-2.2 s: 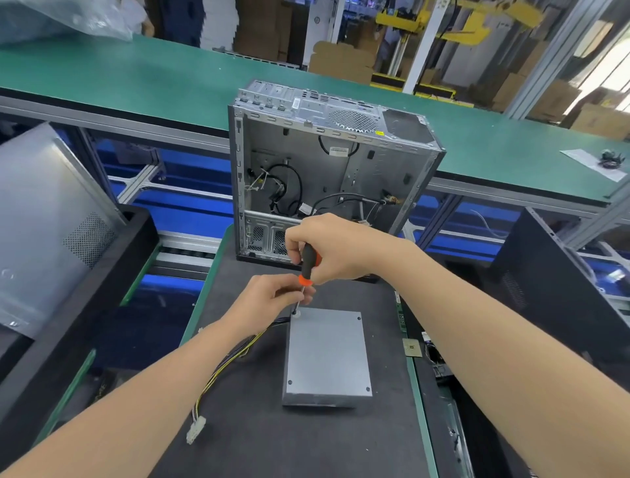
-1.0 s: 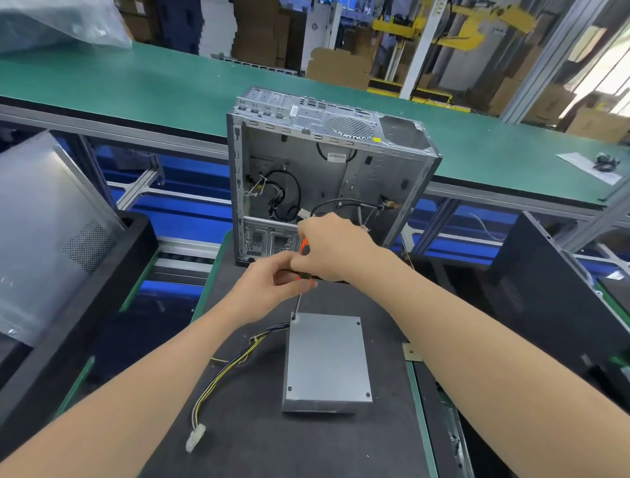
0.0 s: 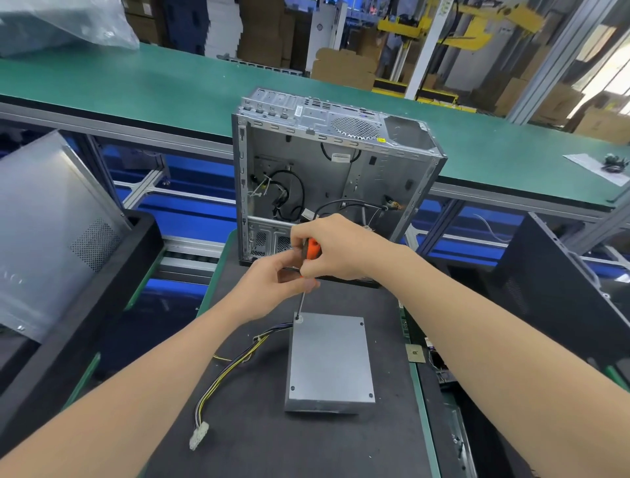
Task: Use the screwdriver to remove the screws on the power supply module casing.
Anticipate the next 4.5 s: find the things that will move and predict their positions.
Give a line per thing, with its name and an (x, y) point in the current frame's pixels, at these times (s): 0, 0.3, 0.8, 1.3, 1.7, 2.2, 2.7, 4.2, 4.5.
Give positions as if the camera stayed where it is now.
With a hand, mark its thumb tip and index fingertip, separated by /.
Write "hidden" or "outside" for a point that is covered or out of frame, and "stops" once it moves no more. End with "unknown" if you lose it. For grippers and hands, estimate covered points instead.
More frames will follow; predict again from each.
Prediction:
left hand: (315, 282)/(319, 263) (314, 287)/(311, 279) (314, 285)/(316, 272) (313, 287)/(314, 276) (313, 288)/(315, 278) (317, 286)/(319, 274) (314, 287)/(313, 279) (254, 299)/(254, 302) (257, 312)/(255, 316)
right hand: (307, 268)/(301, 257) (292, 266)/(301, 244) (302, 270)/(302, 256) (290, 242)/(319, 244) (308, 277)/(297, 263) (294, 255)/(307, 249) (290, 260)/(306, 244) (317, 262)/(324, 251) (318, 269)/(326, 259)

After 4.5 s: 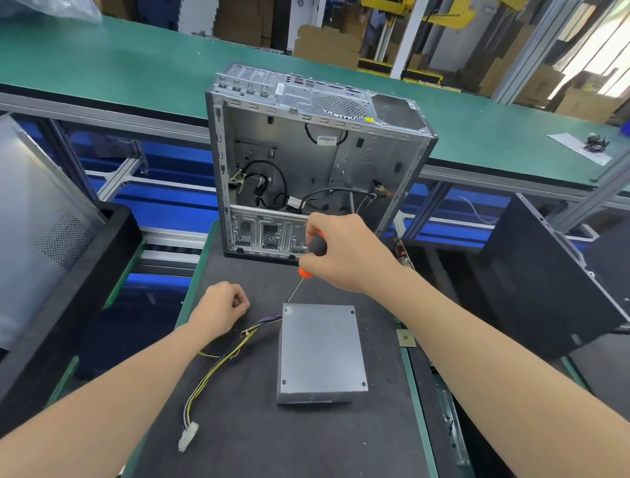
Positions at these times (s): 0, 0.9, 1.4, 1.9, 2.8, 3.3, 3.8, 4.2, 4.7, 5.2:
orange and black screwdriver: (307, 269) (384, 279) (386, 281) (385, 281) (374, 272) (373, 279) (378, 275) (369, 275) (375, 277) (379, 276)
left hand: (245, 305)/(243, 309) (324, 303)/(360, 304) (321, 305)/(360, 305) (323, 305)/(362, 305) (351, 314)/(361, 309) (352, 312)/(362, 310) (354, 306)/(364, 310) stops
right hand: (306, 259)/(315, 248) (385, 265)/(397, 260) (385, 267)/(396, 260) (385, 266)/(396, 261) (363, 247)/(384, 248) (365, 233)/(390, 243) (370, 252)/(381, 246) (362, 251)/(369, 250) (362, 229)/(386, 237) (375, 261)/(377, 256)

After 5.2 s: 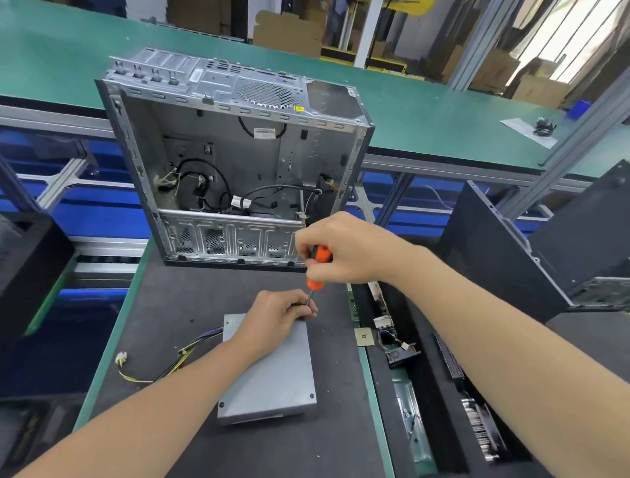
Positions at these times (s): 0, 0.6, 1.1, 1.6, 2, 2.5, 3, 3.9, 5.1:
right hand: (312, 265)/(314, 259) (319, 274)/(310, 267) (311, 244)/(333, 246) (304, 233)/(341, 247) (320, 275)/(312, 269) (298, 239)/(322, 244) (287, 225)/(330, 240) (287, 233)/(311, 240) (324, 282)/(323, 264)

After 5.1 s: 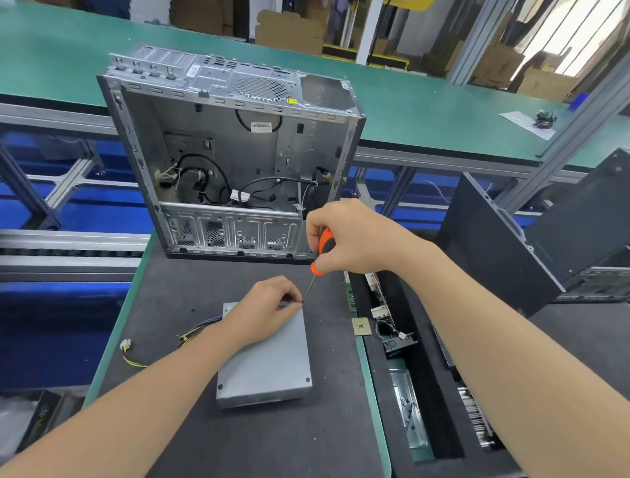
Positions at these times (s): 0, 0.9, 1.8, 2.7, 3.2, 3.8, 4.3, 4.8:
orange and black screwdriver: (318, 266) (306, 269) (308, 267) (309, 263) (303, 265) (311, 266) (309, 247) (240, 267)
left hand: (294, 302)/(297, 302) (300, 307)/(301, 304) (301, 306)/(302, 305) (302, 298)/(310, 293) (297, 300)/(305, 298) (295, 305)/(301, 304) (261, 274)/(263, 278) (186, 314)/(186, 312)
right hand: (316, 268)/(316, 250) (308, 265)/(297, 245) (303, 222)/(322, 231) (299, 233)/(310, 231) (284, 229)/(314, 224) (315, 258)/(308, 249) (311, 235)/(309, 226) (246, 252)/(240, 246)

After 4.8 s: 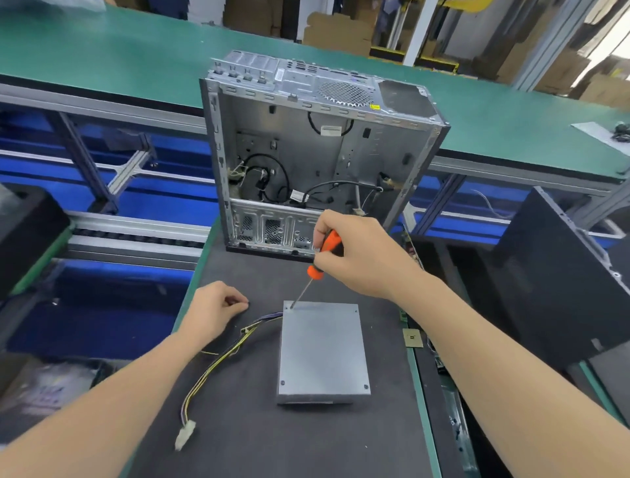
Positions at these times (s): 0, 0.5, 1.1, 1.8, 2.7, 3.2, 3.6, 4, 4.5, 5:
orange and black screwdriver: (317, 269) (312, 296) (311, 344) (290, 366) (292, 355) (293, 362) (294, 354) (293, 367) (289, 367) (292, 360)
left hand: (245, 308)/(245, 306) (260, 306)/(267, 306) (266, 372)/(287, 372) (285, 383)/(294, 385) (287, 380)/(297, 384) (281, 377)/(295, 379) (282, 376)/(297, 383) (285, 379)/(296, 385) (285, 378)/(299, 375) (284, 376)/(298, 379)
right hand: (323, 255)/(319, 249) (315, 275)/(316, 267) (310, 322)/(312, 313) (280, 368)/(279, 345) (269, 305)/(307, 303) (303, 352)/(296, 348) (288, 292)/(304, 302) (293, 357)/(289, 337) (297, 361)/(291, 359) (277, 305)/(306, 315)

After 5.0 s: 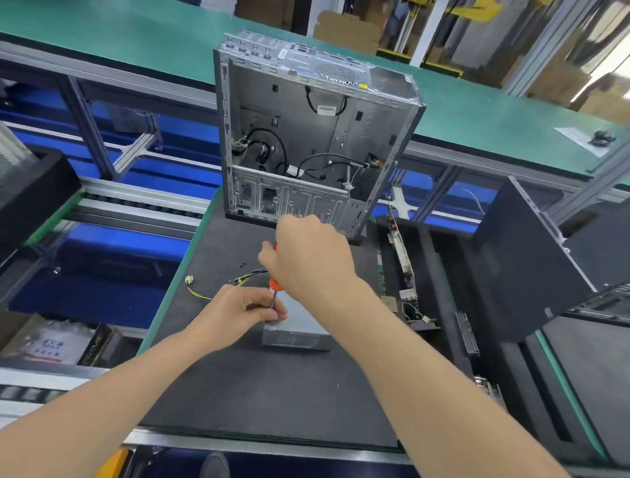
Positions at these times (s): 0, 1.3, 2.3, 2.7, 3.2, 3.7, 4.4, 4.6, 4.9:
left hand: (271, 313)/(282, 314) (271, 310)/(281, 315) (264, 310)/(277, 305) (271, 318)/(264, 323) (271, 308)/(278, 303) (269, 307)/(274, 313) (270, 311)/(275, 316) (272, 311)/(275, 314) (273, 314)/(281, 314)
right hand: (267, 239)/(291, 246) (258, 251)/(294, 239) (257, 246)/(275, 241) (259, 270)/(271, 254) (285, 273)/(279, 270) (257, 233)/(297, 245) (248, 236)/(302, 246) (266, 249)/(285, 246) (273, 279)/(255, 276)

